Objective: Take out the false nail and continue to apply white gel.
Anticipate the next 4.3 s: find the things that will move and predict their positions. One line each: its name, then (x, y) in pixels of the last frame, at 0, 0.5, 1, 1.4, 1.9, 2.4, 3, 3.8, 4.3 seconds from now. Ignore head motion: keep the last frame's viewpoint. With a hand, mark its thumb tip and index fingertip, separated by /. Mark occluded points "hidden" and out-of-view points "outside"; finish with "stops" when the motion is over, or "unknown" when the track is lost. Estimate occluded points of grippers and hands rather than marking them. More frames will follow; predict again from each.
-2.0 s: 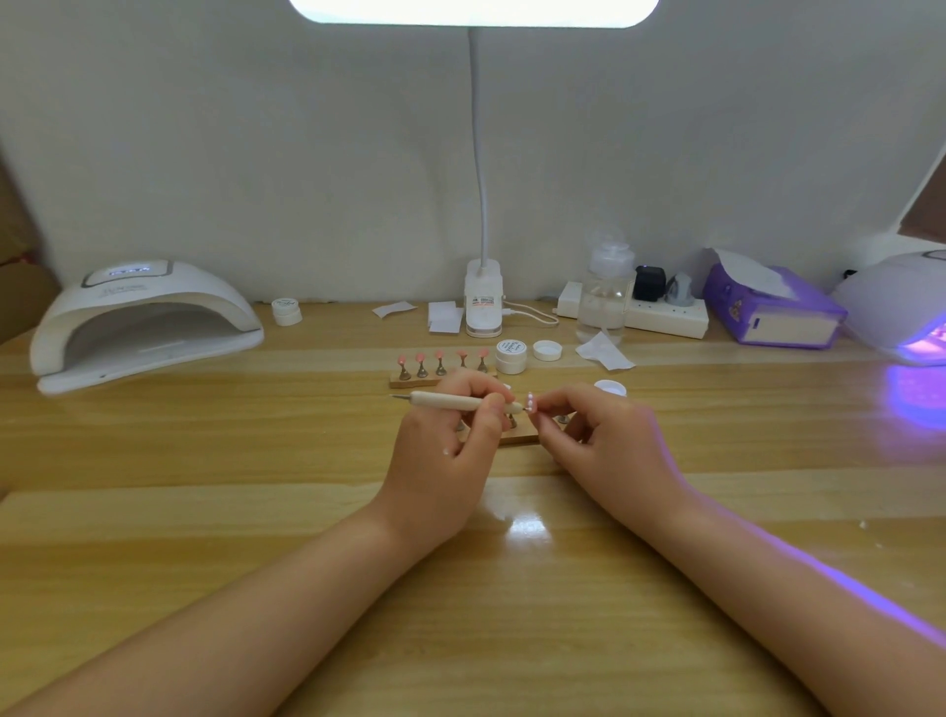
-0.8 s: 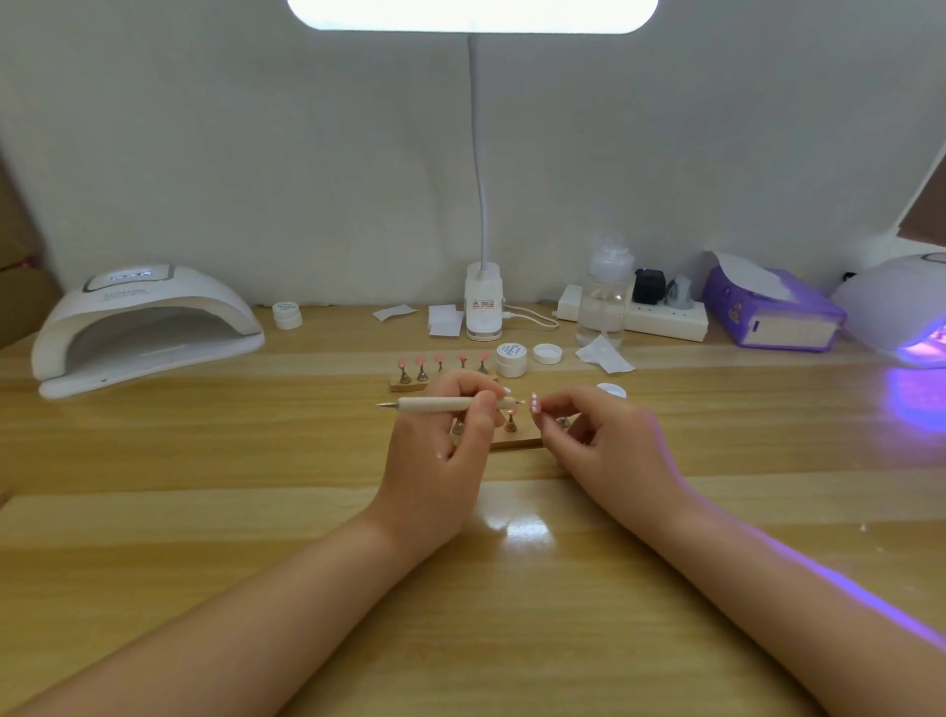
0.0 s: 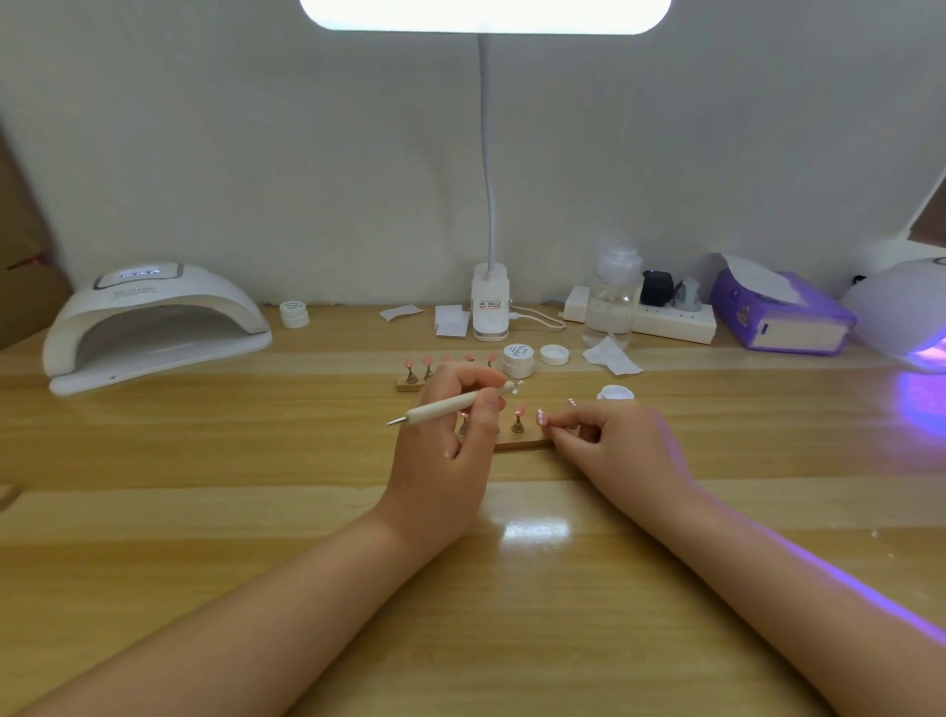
white dotting pen: (454, 404) (458, 404) (454, 402) (455, 404) (459, 404) (464, 399) (470, 400) (447, 383) (430, 372)
open white gel jar: (616, 393) (616, 393) (616, 393) (616, 403) (610, 381) (545, 420) (538, 422) (542, 412) (543, 414)
left hand: (493, 386)/(507, 380) (497, 386)/(510, 380) (492, 385)/(509, 380) (497, 386)/(510, 383) (500, 387)/(513, 383) (502, 389)/(516, 400) (507, 395)/(519, 408) (489, 363)/(500, 378) (461, 355)/(484, 366)
right hand: (547, 426)/(537, 420) (547, 425)/(548, 436) (604, 396)/(640, 354) (605, 411)/(632, 392) (592, 397)/(623, 382) (539, 450)/(556, 414) (536, 451)/(551, 411) (530, 439)/(554, 413) (532, 440)/(555, 417)

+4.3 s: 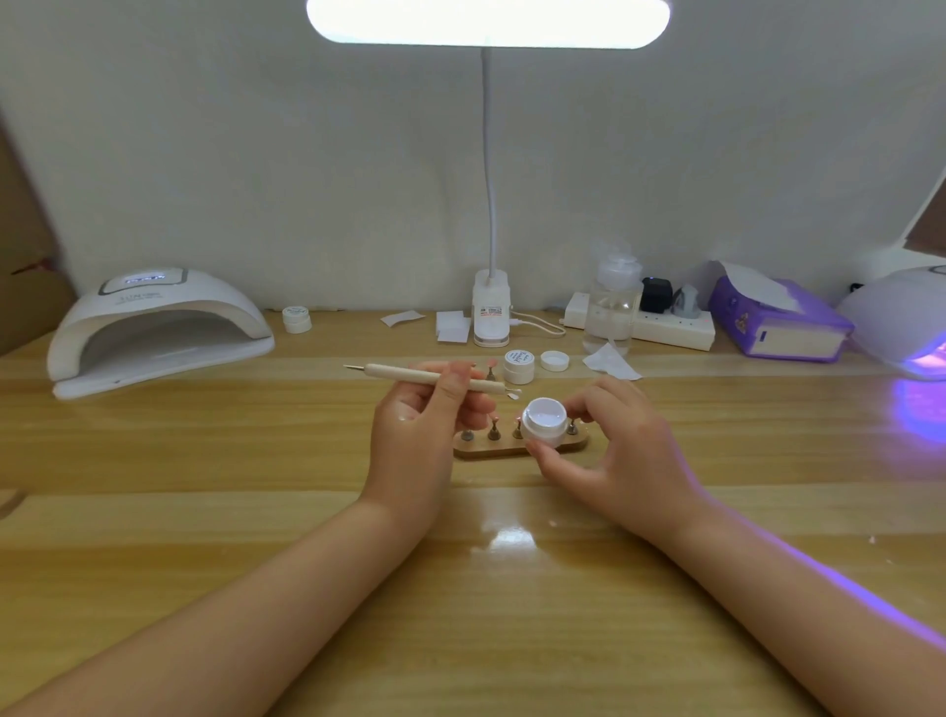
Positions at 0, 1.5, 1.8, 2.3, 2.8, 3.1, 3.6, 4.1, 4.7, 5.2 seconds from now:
white dotting pen: (433, 378) (436, 390) (436, 390) (436, 389) (438, 389) (438, 389) (443, 393) (456, 401) stops
open white gel jar: (544, 420) (624, 406) stops
left hand: (464, 361)/(486, 373) (466, 375)/(484, 387) (467, 375)/(483, 387) (468, 376)/(483, 387) (470, 376)/(483, 387) (470, 375)/(484, 388) (477, 380)/(489, 396) (496, 386)/(509, 407) stops
right hand: (533, 446)/(556, 423) (558, 436)/(565, 439) (544, 437)/(527, 427) (539, 434)/(543, 438) (515, 418)/(521, 437) (516, 419)/(515, 428) (526, 438)/(516, 436) stops

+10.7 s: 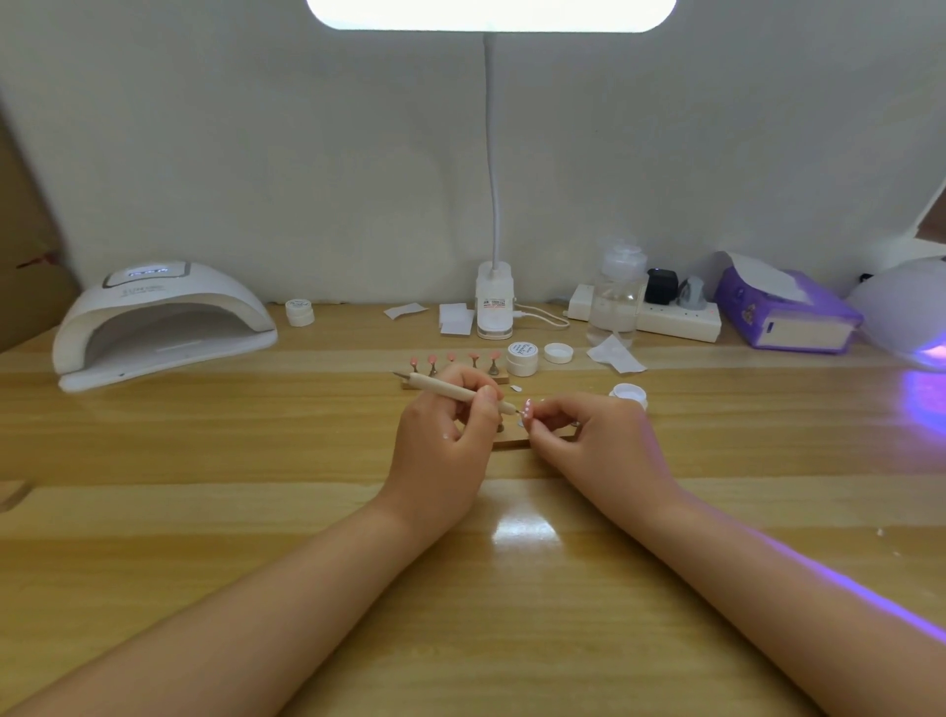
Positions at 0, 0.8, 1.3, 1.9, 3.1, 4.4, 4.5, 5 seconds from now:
white dotting pen: (457, 393) (460, 393) (436, 378) (438, 380) (439, 379) (460, 393) (464, 394) (471, 394)
open white gel jar: (630, 396) (630, 396) (630, 396) (630, 396) (630, 396) (550, 412) (544, 413) (542, 417)
left hand: (489, 385)/(502, 401) (492, 384)/(502, 400) (461, 361)/(474, 370) (461, 365)/(475, 372) (458, 363)/(475, 373) (499, 378)/(507, 392) (505, 381)/(512, 396) (509, 387)/(517, 405)
right hand: (529, 419)/(520, 415) (529, 418)/(520, 416) (511, 418)/(504, 417) (522, 416)/(508, 413) (601, 335)/(604, 377) (540, 433)/(577, 408) (538, 435)/(575, 411) (537, 439)/(569, 407)

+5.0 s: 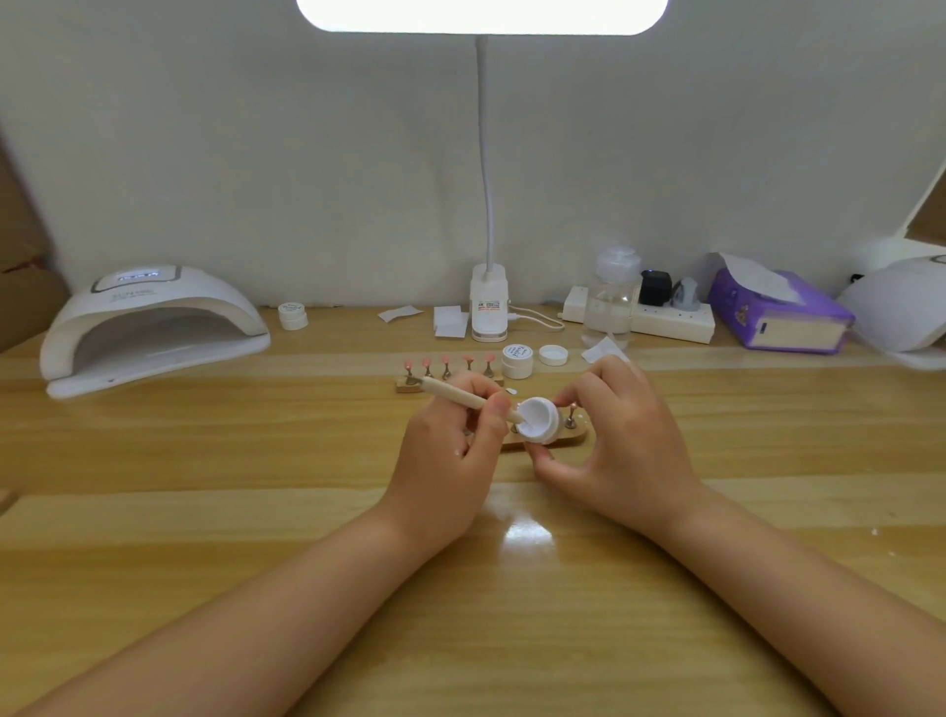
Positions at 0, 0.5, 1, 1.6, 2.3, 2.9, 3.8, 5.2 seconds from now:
white dotting pen: (466, 398) (469, 399) (452, 398) (459, 399) (446, 394) (388, 371) (377, 382) (381, 384)
open white gel jar: (537, 420) (536, 420) (539, 415) (540, 410) (533, 415) (559, 390) (632, 404) (633, 401)
left hand: (504, 390)/(512, 409) (506, 394)/(510, 411) (489, 388)/(500, 384) (494, 390)/(505, 388) (484, 382)/(493, 384) (402, 355)/(415, 362) (400, 370)/(406, 378) (404, 369)/(413, 378)
right hand: (532, 442)/(564, 410) (532, 440)/(561, 409) (529, 435)/(562, 413) (528, 435)/(561, 411) (525, 436)/(556, 412) (548, 416)/(573, 394) (619, 408)/(642, 408) (546, 425)/(563, 444)

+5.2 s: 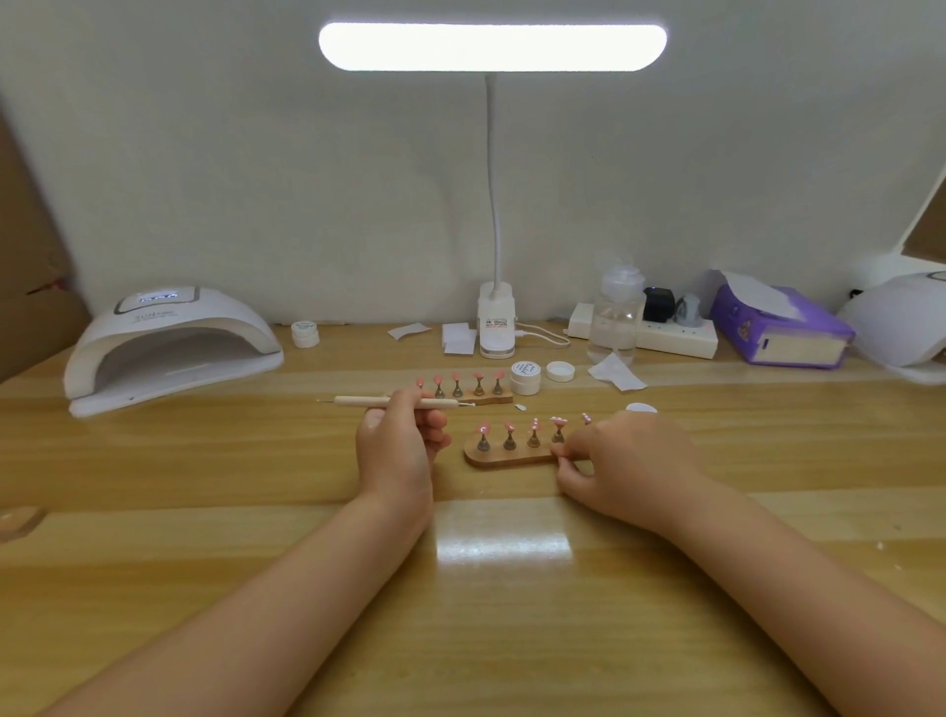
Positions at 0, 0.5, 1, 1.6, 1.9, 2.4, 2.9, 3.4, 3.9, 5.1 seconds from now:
white dotting pen: (396, 402) (399, 400) (400, 400) (407, 401) (414, 398) (459, 406) stops
pink false nail on metal peg: (510, 436) (510, 436) (510, 436) (533, 435) (524, 440) (533, 442) (535, 432) stops
left hand: (417, 387)/(427, 396) (419, 385)/(429, 393) (419, 386)/(427, 394) (424, 383)/(437, 392) (429, 382)/(442, 395) (496, 391)/(511, 407) stops
right hand: (556, 441)/(573, 460) (541, 461)/(559, 469) (528, 439)/(528, 433) (529, 437)/(535, 460) (525, 437)/(528, 455) (533, 449)/(528, 452) (533, 436)/(530, 439) stops

